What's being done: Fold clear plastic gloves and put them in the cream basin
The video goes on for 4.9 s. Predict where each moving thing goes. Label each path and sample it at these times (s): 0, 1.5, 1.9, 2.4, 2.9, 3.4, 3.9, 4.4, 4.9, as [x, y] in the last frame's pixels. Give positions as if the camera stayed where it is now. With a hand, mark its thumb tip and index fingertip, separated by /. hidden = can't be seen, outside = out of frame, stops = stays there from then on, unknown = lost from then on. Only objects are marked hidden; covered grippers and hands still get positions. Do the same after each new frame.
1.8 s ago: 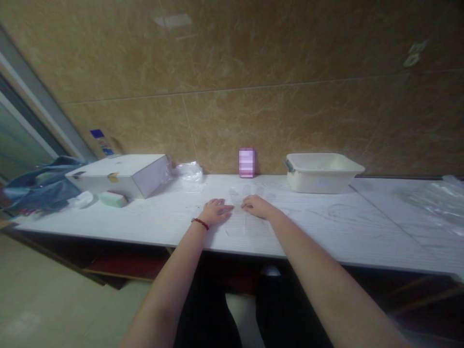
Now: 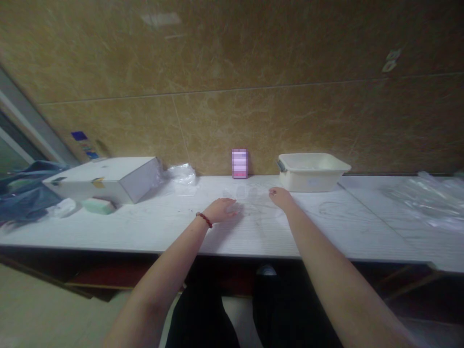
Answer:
clear plastic glove: [249, 203] [252, 204] [251, 205] [250, 206] [251, 207] [251, 207] [251, 207] [251, 208] [242, 210]
left hand: [237, 214]/[236, 202] [256, 192]/[255, 192] [249, 200]/[251, 197] [245, 197]/[247, 194] [251, 205]/[252, 200] [250, 210]/[250, 205] [248, 207]/[249, 200] [247, 206]/[248, 198] [219, 243]/[228, 232]
right hand: [270, 193]/[269, 191] [258, 198]/[256, 191] [259, 206]/[257, 201] [256, 207]/[255, 201] [256, 208]/[254, 199] [258, 208]/[254, 200] [257, 204]/[255, 198] [256, 208]/[255, 199] [267, 224]/[261, 221]

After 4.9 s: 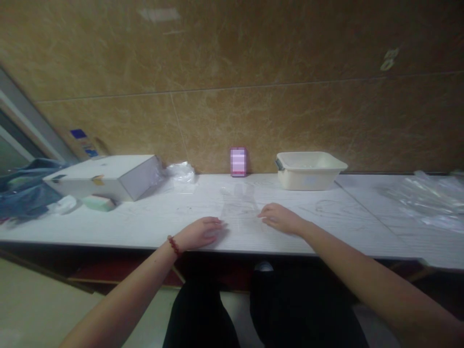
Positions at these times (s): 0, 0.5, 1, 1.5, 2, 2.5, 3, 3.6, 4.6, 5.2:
left hand: [217, 239]/[226, 229] [224, 232]/[227, 233] [225, 218]/[225, 219] [224, 214]/[224, 214] [228, 217]/[238, 211] [228, 221]/[238, 216] [229, 218]/[236, 218] [234, 208]/[236, 214] [232, 203]/[230, 198] [233, 203]/[230, 195]
right hand: [264, 221]/[259, 218] [262, 231]/[258, 232] [263, 235]/[255, 211] [254, 220]/[243, 213] [255, 217]/[243, 213] [259, 223]/[245, 218] [259, 222]/[248, 220] [255, 209]/[254, 212] [254, 201]/[257, 196] [257, 200]/[256, 194]

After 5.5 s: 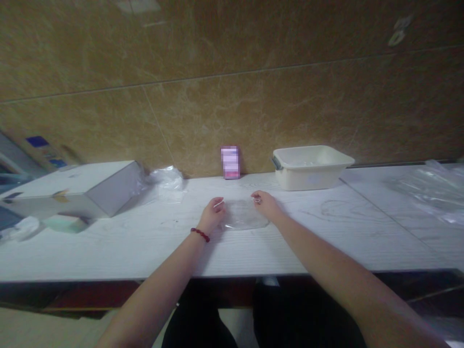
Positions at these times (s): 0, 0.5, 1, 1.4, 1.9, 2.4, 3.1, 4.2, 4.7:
left hand: [227, 210]/[223, 200] [227, 207]/[228, 201] [240, 221]/[241, 209] [238, 220]/[241, 210] [239, 221]/[240, 210] [223, 200]/[223, 193] [226, 201]/[224, 195] [227, 200]/[229, 195] [223, 212]/[225, 206]
right hand: [256, 202]/[252, 197] [256, 201]/[251, 198] [256, 201]/[252, 198] [257, 200]/[254, 195] [259, 195]/[256, 192] [250, 215]/[252, 202] unknown

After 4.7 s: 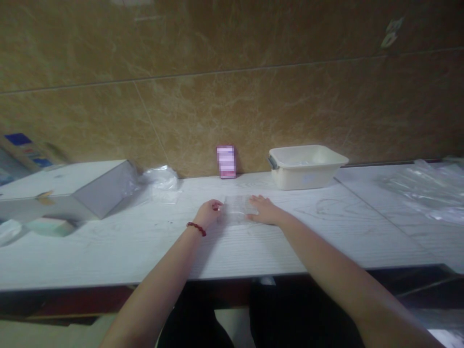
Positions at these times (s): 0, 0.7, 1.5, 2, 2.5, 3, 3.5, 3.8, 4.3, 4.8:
clear plastic glove: [237, 210] [244, 210] [240, 210] [241, 209] [243, 209] [245, 212] [228, 199] [226, 206] [230, 209] [235, 209]
left hand: [219, 212]/[221, 206] [244, 218]/[243, 204] unknown
right hand: [246, 217]/[249, 200] [249, 222]/[250, 199] [239, 210]/[241, 199] [247, 216]/[248, 199] [259, 223]/[256, 215] [259, 222]/[259, 224] [239, 187]/[243, 174] [236, 200]/[234, 199] [241, 204]/[239, 201] [244, 202]/[241, 198]

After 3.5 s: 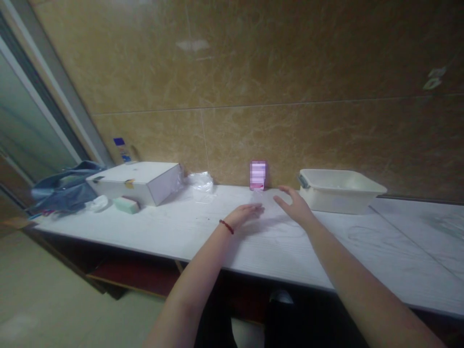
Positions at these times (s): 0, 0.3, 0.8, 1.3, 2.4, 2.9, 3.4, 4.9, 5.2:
clear plastic glove: [261, 207] [259, 213] [261, 216] [265, 218] [264, 217] [264, 218] [259, 209] [265, 212] [263, 212]
left hand: [257, 209]/[264, 208] [251, 204]/[257, 201] [252, 209]/[257, 205] [255, 215]/[258, 208] [250, 205]/[253, 208] [254, 215]/[257, 210] [252, 208]/[251, 199] [256, 214]/[255, 202] [256, 214]/[256, 202]
right hand: [275, 198]/[278, 188] [270, 208]/[266, 208] [271, 213]/[270, 211] [275, 212]/[272, 209] [281, 215]/[275, 213] [277, 211]/[274, 207] [269, 217]/[272, 210] unknown

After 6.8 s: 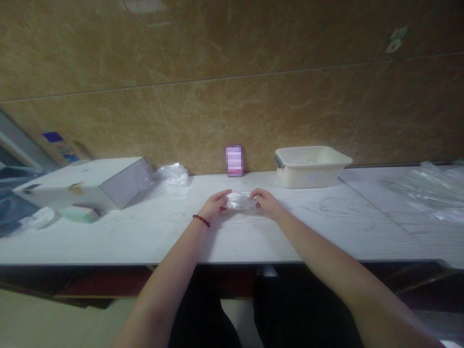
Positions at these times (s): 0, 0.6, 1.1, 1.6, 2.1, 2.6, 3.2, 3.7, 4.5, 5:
clear plastic glove: [240, 201] [242, 206] [245, 207] [239, 207] [236, 210] [238, 209] [240, 209] [242, 208] [242, 208] [254, 201]
left hand: [230, 198]/[231, 191] [231, 203]/[233, 197] [235, 208]/[237, 201] [235, 209]/[238, 207] [231, 207]/[233, 206] [244, 204]/[249, 195] [240, 209]/[241, 201] [237, 212]/[237, 202] [229, 202]/[228, 203] [246, 188]/[243, 189]
right hand: [254, 198]/[251, 198] [255, 195]/[253, 199] [256, 197]/[254, 196] [242, 207]/[240, 200] [241, 211]/[240, 202] [243, 216]/[239, 204] [243, 210]/[240, 201] [246, 217]/[249, 201] [255, 213]/[258, 197] [253, 195]/[253, 192]

